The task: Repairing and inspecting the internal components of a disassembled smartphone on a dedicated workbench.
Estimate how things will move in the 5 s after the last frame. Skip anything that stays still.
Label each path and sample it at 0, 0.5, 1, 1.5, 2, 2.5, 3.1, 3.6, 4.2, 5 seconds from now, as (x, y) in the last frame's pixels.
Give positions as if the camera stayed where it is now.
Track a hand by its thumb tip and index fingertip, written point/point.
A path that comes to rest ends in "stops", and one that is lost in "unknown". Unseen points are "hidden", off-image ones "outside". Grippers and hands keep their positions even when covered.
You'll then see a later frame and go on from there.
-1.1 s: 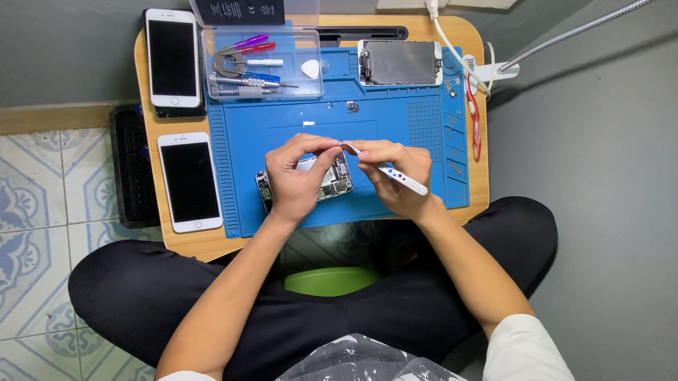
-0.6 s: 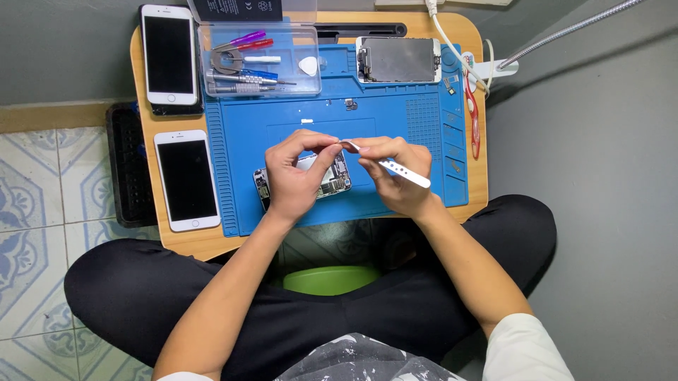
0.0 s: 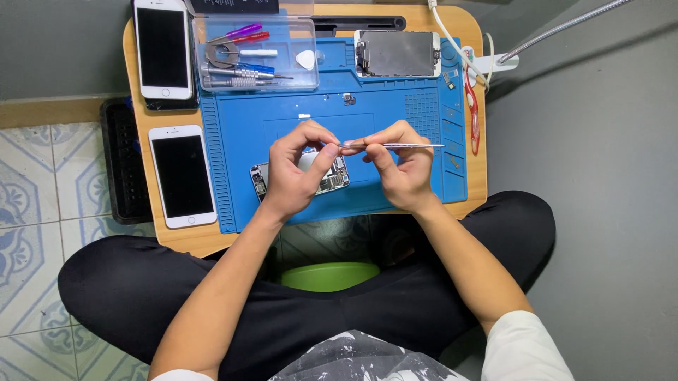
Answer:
metal tweezers: (394, 146) (395, 144) (396, 145) (374, 154) (372, 155) (373, 154) (369, 156) stops
left hand: (336, 143)/(337, 145) (339, 147)/(338, 150) (320, 142)/(319, 143) (326, 148)/(323, 146) stops
right hand: (362, 144)/(362, 145) (371, 143)/(366, 145) (373, 137)/(370, 140) (356, 147)/(353, 149) (355, 149)/(350, 148) (357, 148)/(354, 149) (354, 150)/(350, 150) stops

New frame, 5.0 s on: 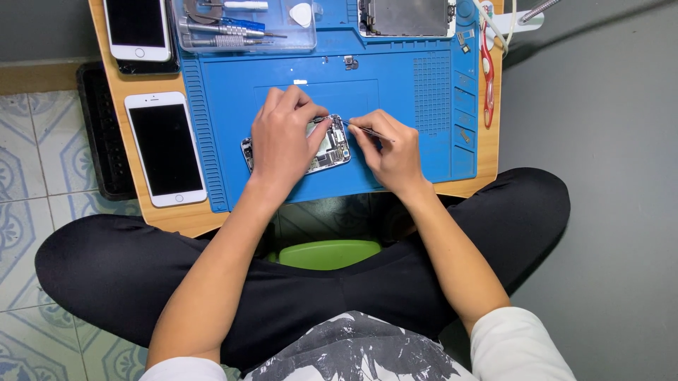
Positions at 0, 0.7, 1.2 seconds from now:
metal tweezers: (370, 131) (374, 128) (405, 88)
left hand: (325, 121)/(322, 118) (326, 120)/(323, 117) (334, 165)/(333, 121)
right hand: (353, 124)/(349, 126) (356, 118)/(353, 122) (403, 87)/(395, 72)

